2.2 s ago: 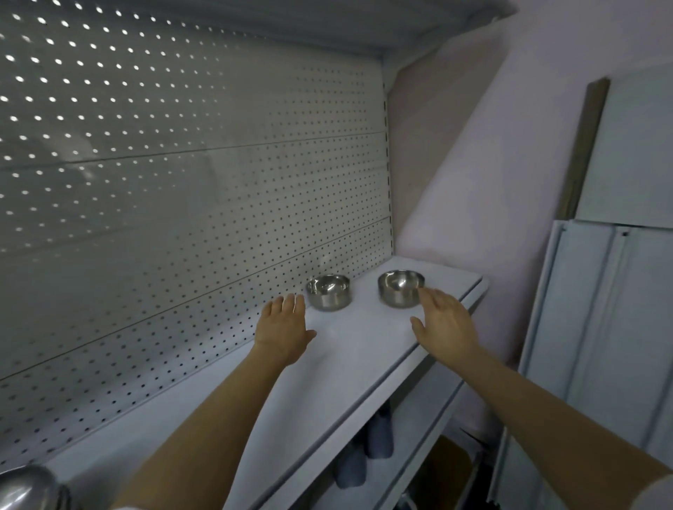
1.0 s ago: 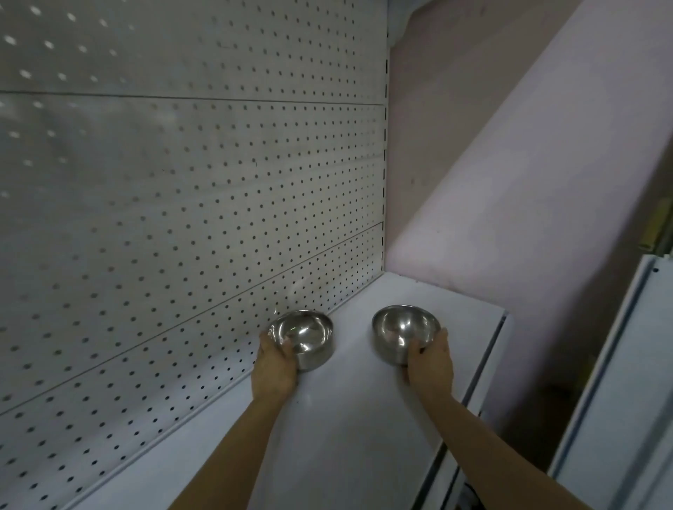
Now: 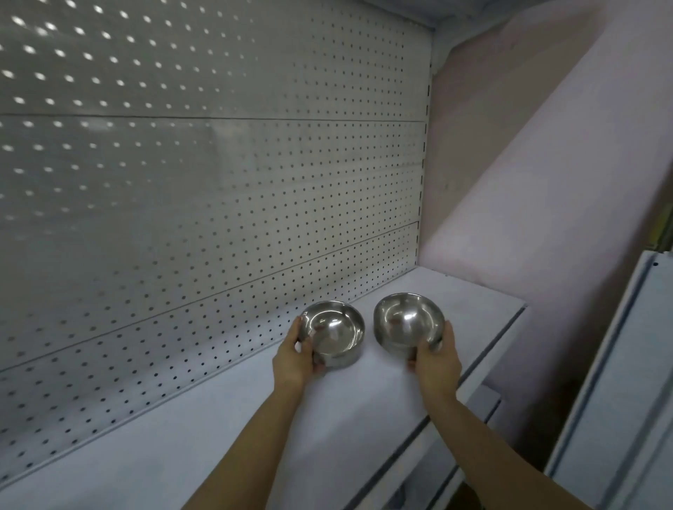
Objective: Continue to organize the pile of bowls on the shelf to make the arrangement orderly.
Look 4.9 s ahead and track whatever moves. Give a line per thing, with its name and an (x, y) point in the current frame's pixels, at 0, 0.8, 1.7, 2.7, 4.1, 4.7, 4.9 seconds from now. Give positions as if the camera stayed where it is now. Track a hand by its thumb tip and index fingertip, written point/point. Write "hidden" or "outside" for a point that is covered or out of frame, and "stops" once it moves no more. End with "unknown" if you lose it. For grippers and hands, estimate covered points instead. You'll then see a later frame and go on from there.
small steel bowl: (332, 332) (8, 497) hidden hidden hidden hidden hidden
wide steel bowl: (408, 323) (249, 404) hidden hidden hidden hidden hidden
left hand: (306, 338)/(300, 316) outside unknown
right hand: (421, 335)/(436, 319) (264, 466)/(295, 394) unknown

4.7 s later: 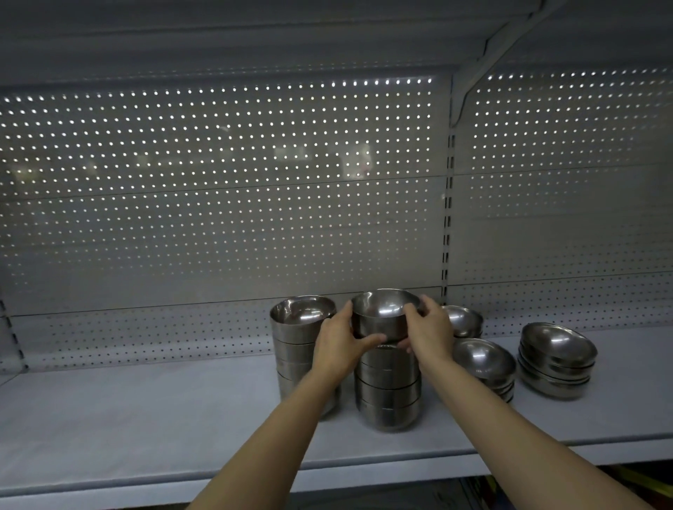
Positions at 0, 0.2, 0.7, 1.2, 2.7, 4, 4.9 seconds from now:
small steel bowl: (302, 318) (302, 318) (302, 318) (302, 318) (302, 318) (115, 317) outside
tall stack of steel bowls: (300, 368) (300, 368) (300, 368) (300, 368) (300, 368) (134, 371) (15, 351)
left hand: (385, 333)/(364, 306) (379, 338)/(363, 316) (378, 341)/(361, 306) (372, 355)/(347, 302) (287, 385)/(260, 342) (109, 384)/(69, 339) outside
right hand: (409, 304)/(416, 293) (408, 310)/(412, 305) (411, 315)/(421, 303) (402, 336)/(423, 306) (298, 370)/(332, 344) (123, 379)/(157, 337) (7, 361)/(50, 327)

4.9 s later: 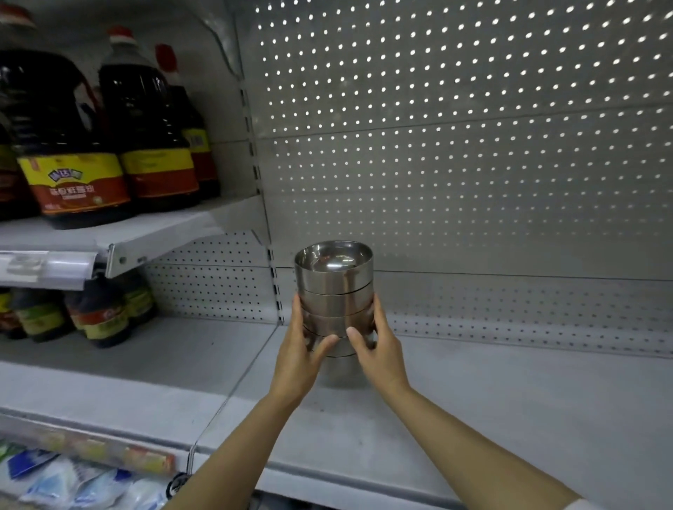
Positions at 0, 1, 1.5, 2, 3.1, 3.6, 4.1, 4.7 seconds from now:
small steel bowl: (333, 266) (313, 265) stops
wide steel bowl: outside outside outside outside outside outside outside (618, 278)
tall stack of steel bowls: (336, 313) (313, 311) stops
tall stack of wide steel bowls: outside outside outside outside outside outside outside (616, 358)
left hand: (338, 332)/(300, 287) (314, 317)/(285, 282) (315, 319)/(292, 294) (446, 358)/(426, 305) outside outside outside (666, 341)/(592, 294)
right hand: (347, 327)/(375, 291) (319, 312)/(346, 286) (358, 323)/(377, 300) (484, 375)/(506, 335) outside outside outside outside

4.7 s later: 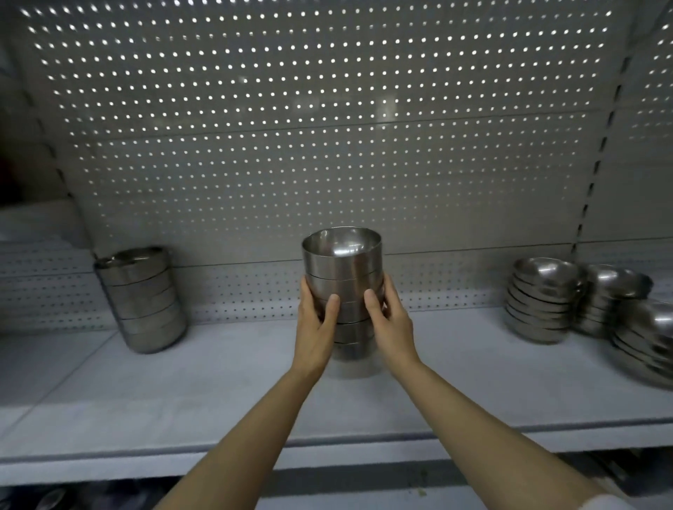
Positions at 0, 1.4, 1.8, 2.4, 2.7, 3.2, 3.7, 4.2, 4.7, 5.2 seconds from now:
wide steel bowl: (342, 251) (198, 259) stops
tall stack of wide steel bowls: (346, 310) (212, 306) stops
short stack of small steel bowls: (543, 300) (543, 300) (543, 300) (543, 300) (543, 300) (543, 300) (543, 300) (543, 300) (537, 297) (492, 294)
left hand: (340, 291)/(312, 264) (199, 295)/(170, 278) (196, 296)/(170, 278) (218, 317)/(216, 312) (302, 314)/(298, 277) (481, 372)/(469, 315) (523, 324)/(510, 286) (531, 283)/(502, 273) (532, 280)/(520, 266) (491, 278)/(482, 262)
right hand: (363, 288)/(380, 265) (217, 287)/(237, 273) (214, 288)/(235, 274) (265, 304)/(286, 283) (353, 311)/(379, 284) (585, 409)/(630, 366) (600, 357)/(626, 329) (577, 300)/(586, 295) (575, 293)/(579, 285) (526, 287)/(524, 277)

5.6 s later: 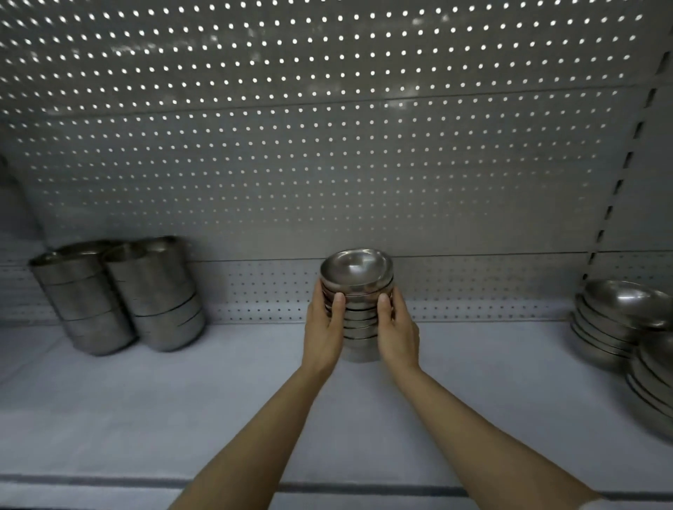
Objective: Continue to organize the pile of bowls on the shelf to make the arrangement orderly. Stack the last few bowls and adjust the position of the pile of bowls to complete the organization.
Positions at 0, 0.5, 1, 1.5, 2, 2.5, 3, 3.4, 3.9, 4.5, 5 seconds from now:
short stack of small steel bowls: (357, 302) (243, 291) (232, 303) stops
left hand: (342, 288)/(332, 267) (213, 287)/(213, 267) (203, 292)/(198, 272) (204, 295)/(196, 277) (211, 299)/(196, 282) (227, 299)/(218, 273) (441, 346)/(429, 290) (649, 423)/(618, 347) (664, 357)/(632, 313) (612, 296)/(567, 282) (615, 291)/(585, 283)
right hand: (383, 291)/(388, 276) (246, 289)/(266, 272) (236, 296)/(255, 281) (235, 299)/(253, 282) (239, 299)/(252, 284) (282, 318)/(301, 299) (513, 370)/(539, 333) outside outside outside outside/(655, 282)

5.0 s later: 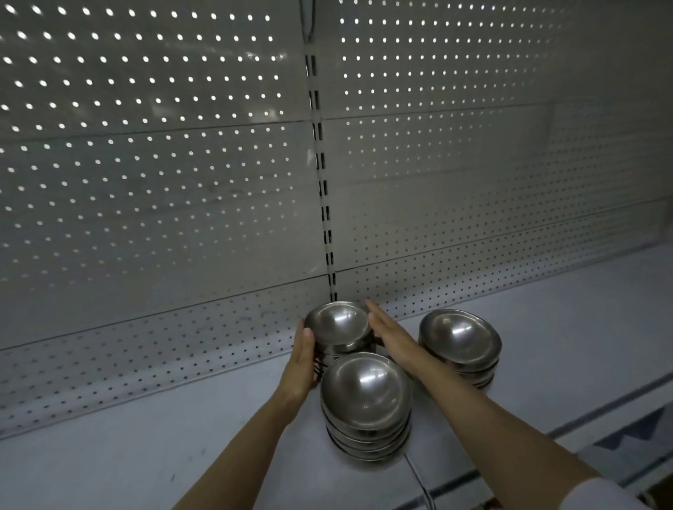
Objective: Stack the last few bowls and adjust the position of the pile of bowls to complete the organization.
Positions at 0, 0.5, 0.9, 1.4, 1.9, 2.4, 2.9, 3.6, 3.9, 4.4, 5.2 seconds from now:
short stack of small steel bowls: (340, 332) (330, 312) (261, 322) (20, 409) outside outside outside outside outside outside outside
left hand: (309, 323)/(307, 312) (295, 300)/(285, 282) (210, 313)/(204, 288) outside outside outside outside outside outside outside outside/(21, 407)
right hand: (366, 309)/(365, 297) (357, 286)/(357, 270) (289, 289)/(291, 271) (42, 363)/(68, 335) outside outside outside outside outside outside/(9, 392) (81, 481)/(140, 417)

